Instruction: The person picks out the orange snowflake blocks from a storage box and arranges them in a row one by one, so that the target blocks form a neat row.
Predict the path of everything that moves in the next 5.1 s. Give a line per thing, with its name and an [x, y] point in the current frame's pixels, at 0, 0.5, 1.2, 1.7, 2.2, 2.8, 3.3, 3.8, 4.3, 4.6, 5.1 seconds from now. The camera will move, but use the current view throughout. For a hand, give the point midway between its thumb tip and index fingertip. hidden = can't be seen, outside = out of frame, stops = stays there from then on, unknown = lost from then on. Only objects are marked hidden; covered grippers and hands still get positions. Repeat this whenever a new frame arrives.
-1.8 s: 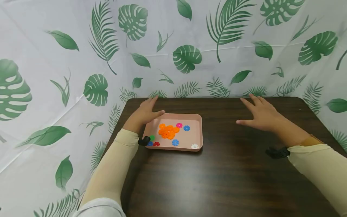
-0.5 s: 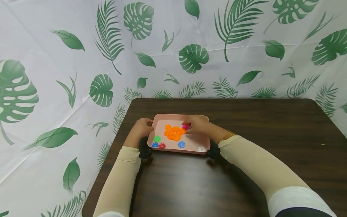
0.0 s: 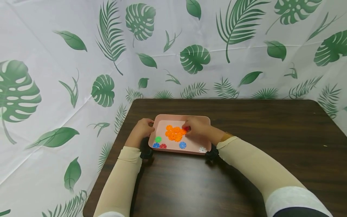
orange snowflake block: [184, 132] [184, 131] [184, 131] [184, 129] [206, 119] [241, 130] [244, 136] stops
right hand: [185, 133] [185, 133] [183, 133] [184, 131] [206, 120] [241, 131] [244, 138] [244, 138] [242, 131] [232, 123] [204, 119]

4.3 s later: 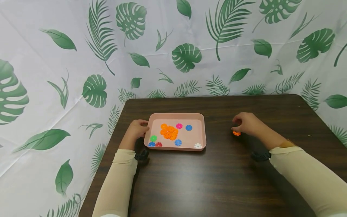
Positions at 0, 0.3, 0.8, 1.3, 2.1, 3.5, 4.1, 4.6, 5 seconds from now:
orange snowflake block: hidden hidden hidden [172, 133] [170, 133] [170, 134] [172, 130] [191, 118] [220, 116]
right hand: [234, 126] [225, 118] [197, 116] [178, 128] [173, 137] [174, 136] [173, 132] [191, 120] [221, 117]

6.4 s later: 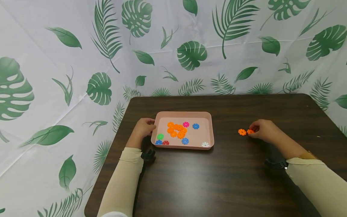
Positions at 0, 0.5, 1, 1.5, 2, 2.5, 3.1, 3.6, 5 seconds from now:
orange snowflake block: hidden hidden hidden hidden hidden [182, 130] [181, 132] [180, 132] [201, 118]
right hand: [251, 133] [251, 132] [245, 123] [229, 118] [206, 119] [184, 130] [180, 135] [180, 137] [202, 120]

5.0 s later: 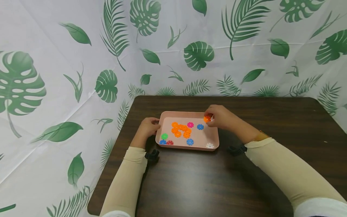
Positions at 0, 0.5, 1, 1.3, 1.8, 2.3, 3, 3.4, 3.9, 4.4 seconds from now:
orange snowflake block: [207, 119] [253, 118] [267, 133] stops
right hand: [207, 121] [254, 120] [268, 134] [267, 136] [267, 135] [260, 128] [231, 117] [211, 117] [194, 122] [185, 127]

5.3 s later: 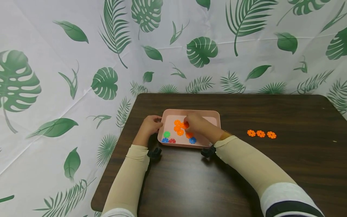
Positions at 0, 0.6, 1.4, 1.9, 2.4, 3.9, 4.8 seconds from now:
orange snowflake block: [186, 125] [186, 125] [204, 114] [247, 114] [279, 129] [281, 135] [281, 135]
right hand: [187, 128] [186, 129] [204, 117] [247, 116] [281, 130] [280, 127] [226, 110]

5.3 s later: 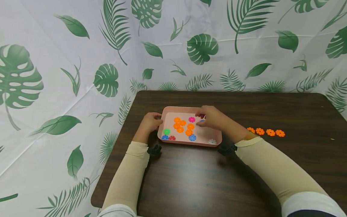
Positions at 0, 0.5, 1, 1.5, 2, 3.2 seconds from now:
right hand: [198, 120] [188, 132] [188, 134] [189, 135] [190, 135] [191, 132]

